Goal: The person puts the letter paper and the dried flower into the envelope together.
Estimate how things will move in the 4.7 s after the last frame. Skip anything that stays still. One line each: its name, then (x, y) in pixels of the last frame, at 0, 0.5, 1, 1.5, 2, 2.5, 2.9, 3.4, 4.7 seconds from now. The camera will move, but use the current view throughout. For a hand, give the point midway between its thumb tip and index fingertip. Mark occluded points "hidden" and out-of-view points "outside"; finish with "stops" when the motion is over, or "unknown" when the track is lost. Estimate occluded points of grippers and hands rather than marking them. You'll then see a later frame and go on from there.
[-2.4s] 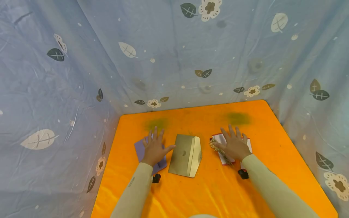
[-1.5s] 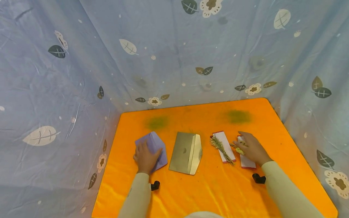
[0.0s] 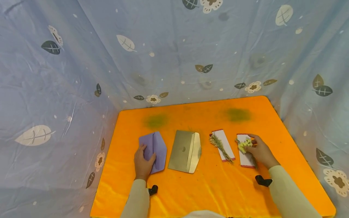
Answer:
yellow dried flower sprig: (246, 149) (241, 150) (233, 148) (220, 147) (211, 148) (199, 146) (192, 143) (183, 144) (170, 144)
right hand: (248, 141) (242, 143) (238, 140) (226, 140) (217, 142) (206, 142) (199, 140) (190, 140) (175, 140)

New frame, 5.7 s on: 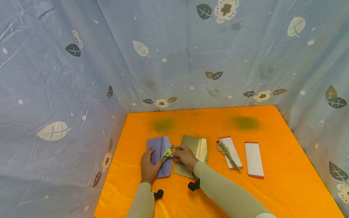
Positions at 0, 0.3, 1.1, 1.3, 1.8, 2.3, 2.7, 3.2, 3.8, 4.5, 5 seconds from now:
yellow dried flower sprig: (168, 155) (168, 155) (164, 155) (164, 155) (163, 154) (161, 152) (162, 151) (161, 148) hidden hidden hidden
right hand: (175, 151) (175, 151) (169, 151) (170, 151) (168, 151) (164, 151) (165, 151) (161, 149) (159, 146) (166, 147) (171, 150)

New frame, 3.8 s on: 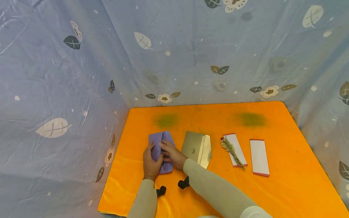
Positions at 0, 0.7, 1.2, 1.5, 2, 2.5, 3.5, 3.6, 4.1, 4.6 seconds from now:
right hand: (162, 142) (169, 144) (174, 147) (176, 148) (185, 146) (196, 143) (231, 138) (235, 139) (261, 143) (271, 146)

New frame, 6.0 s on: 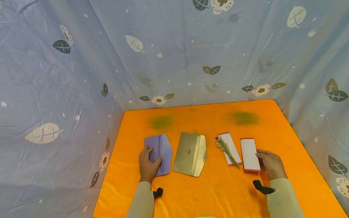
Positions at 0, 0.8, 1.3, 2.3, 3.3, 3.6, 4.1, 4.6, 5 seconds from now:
folded white letter paper with red edges: (250, 155) (243, 150) (237, 149) (222, 148) (208, 150) (203, 151) (196, 150) (187, 151) (179, 153)
right hand: (260, 152) (251, 149) (245, 148) (230, 147) (216, 148) (211, 148) (204, 148) (195, 148) (187, 151)

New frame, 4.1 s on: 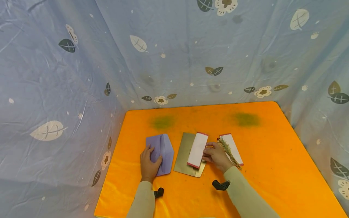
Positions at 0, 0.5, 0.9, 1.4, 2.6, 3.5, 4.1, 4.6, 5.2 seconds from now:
folded white letter paper with red edges: (197, 150) (189, 151) (181, 153) (174, 150) (166, 151) (161, 154) (159, 154) (158, 151) hidden
right hand: (206, 148) (197, 149) (188, 151) (181, 148) (172, 150) (166, 152) (161, 152) (159, 150) (157, 149)

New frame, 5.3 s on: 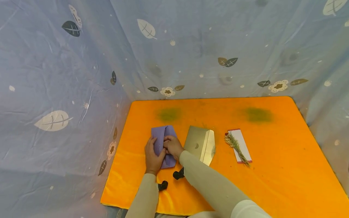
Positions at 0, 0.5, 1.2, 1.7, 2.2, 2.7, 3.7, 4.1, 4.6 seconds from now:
left hand: (161, 144) (162, 145) (164, 146) (165, 146) (166, 145) (166, 145) (179, 143) (197, 147) (201, 150)
right hand: (163, 143) (166, 143) (179, 145) (196, 144) (212, 143) (235, 138) (254, 140) (253, 142) (248, 143)

